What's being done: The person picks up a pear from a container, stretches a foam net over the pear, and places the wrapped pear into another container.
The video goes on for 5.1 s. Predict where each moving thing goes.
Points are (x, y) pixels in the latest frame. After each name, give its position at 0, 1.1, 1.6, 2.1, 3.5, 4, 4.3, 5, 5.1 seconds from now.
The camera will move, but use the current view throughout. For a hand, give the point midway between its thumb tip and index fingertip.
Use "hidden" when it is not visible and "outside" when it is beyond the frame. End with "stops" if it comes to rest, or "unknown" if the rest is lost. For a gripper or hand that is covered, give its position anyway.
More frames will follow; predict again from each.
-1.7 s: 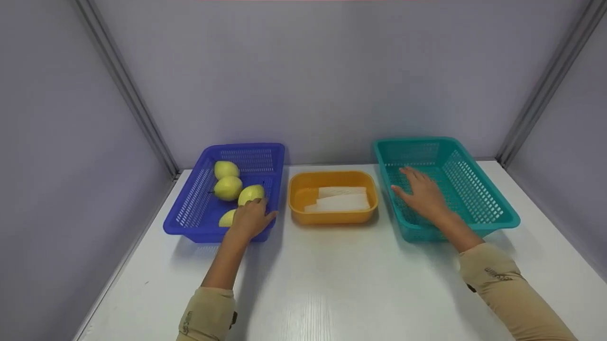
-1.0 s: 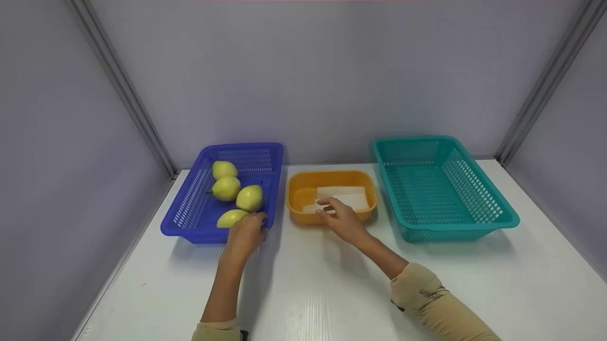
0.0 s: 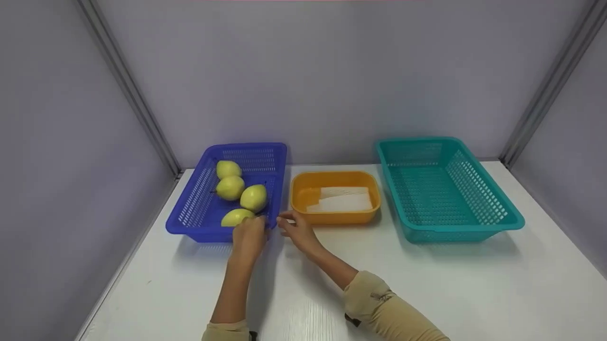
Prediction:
yellow pear: (237, 219) hidden (244, 217) (246, 216) (250, 200) (270, 190) (289, 198) (321, 227) (325, 230)
left hand: (263, 229) (249, 207) (242, 215) (245, 215) (249, 199) (269, 188) (290, 196) (324, 224) (328, 227)
right hand: (277, 218) (270, 219) (271, 219) (271, 219) (273, 219) (290, 204) (300, 207) (325, 229) (328, 232)

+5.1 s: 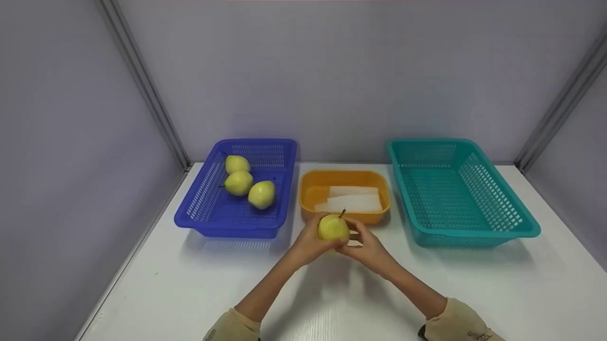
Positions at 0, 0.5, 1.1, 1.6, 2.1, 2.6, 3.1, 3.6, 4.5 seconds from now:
yellow pear: (334, 229) (343, 251) (347, 261) (346, 257) (346, 251) stops
left hand: (337, 227) (341, 252) (344, 261) (345, 258) (344, 251) (343, 248) (343, 248) (329, 225) (302, 205)
right hand: (337, 231) (346, 252) (350, 260) (349, 257) (347, 249) (350, 246) (356, 230) (360, 208) (365, 201)

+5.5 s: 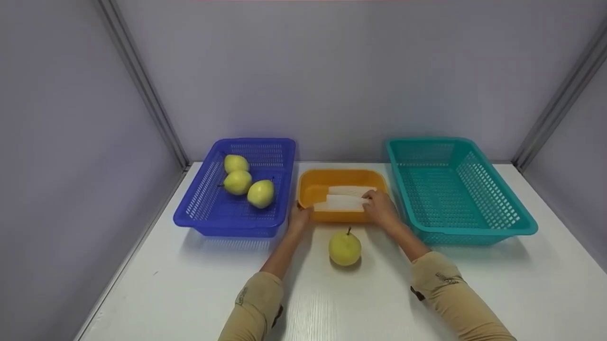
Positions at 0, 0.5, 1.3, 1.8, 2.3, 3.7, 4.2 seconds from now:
white foam net sleeve: (351, 202) (351, 197) (350, 196) (349, 198) (354, 196) (352, 205) (362, 219)
left hand: (306, 203) (308, 201) (307, 207) (319, 210) (344, 214) (341, 214) (336, 209)

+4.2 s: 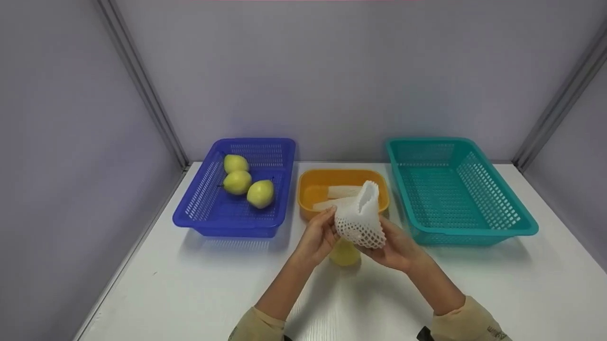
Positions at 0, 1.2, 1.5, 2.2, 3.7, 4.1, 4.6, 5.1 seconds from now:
white foam net sleeve: (361, 220) (349, 231) (349, 227) (356, 232) (345, 240) (346, 236) stops
left hand: (336, 209) (331, 227) (331, 222) (338, 224) (331, 226) stops
right hand: (362, 212) (363, 225) (364, 220) (367, 225) (346, 226) (348, 226) (351, 228) (352, 231)

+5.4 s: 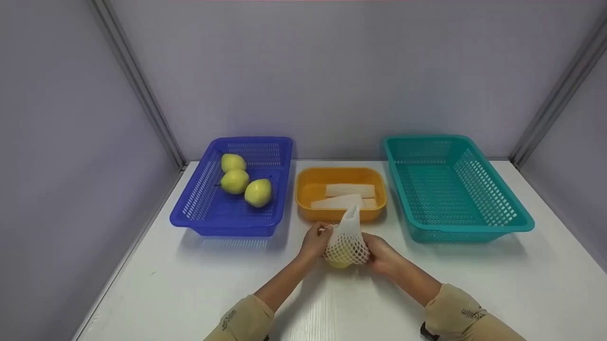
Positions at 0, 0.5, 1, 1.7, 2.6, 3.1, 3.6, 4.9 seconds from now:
yellow pear: (340, 254) (340, 254) (339, 257) (336, 261) (336, 259) (337, 258) (336, 257) (347, 216)
white foam net sleeve: (347, 240) (346, 247) (342, 247) (337, 250) (337, 251) (337, 252) (336, 253) (347, 214)
left hand: (330, 228) (325, 234) (322, 238) (318, 247) (331, 252) (329, 258) (327, 261) (335, 222)
right hand: (353, 234) (349, 239) (349, 241) (350, 245) (340, 252) (341, 255) (339, 258) (354, 220)

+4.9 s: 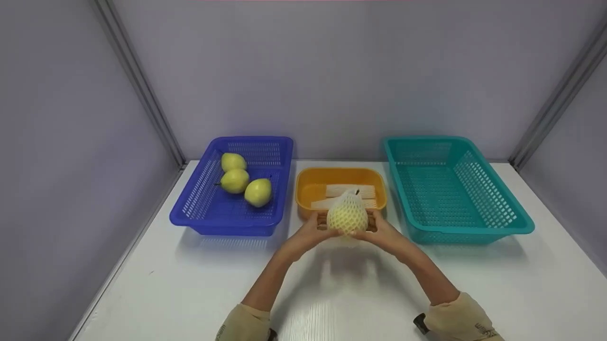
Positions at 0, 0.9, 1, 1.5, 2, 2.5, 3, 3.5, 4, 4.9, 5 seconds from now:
yellow pear: (347, 217) (349, 210) (348, 211) (350, 214) (352, 222) (354, 229) (354, 232) (352, 231) (352, 219) (357, 226) (357, 226)
white foam net sleeve: (347, 214) (349, 212) (348, 214) (350, 215) (352, 219) (354, 228) (354, 232) (352, 231) (352, 217) (357, 226) (358, 226)
left hand: (335, 222) (336, 213) (337, 214) (339, 217) (344, 223) (347, 228) (346, 232) (346, 231) (346, 221) (352, 226) (352, 227)
right hand: (355, 220) (364, 209) (364, 210) (366, 210) (366, 214) (364, 219) (363, 223) (364, 223) (366, 220) stops

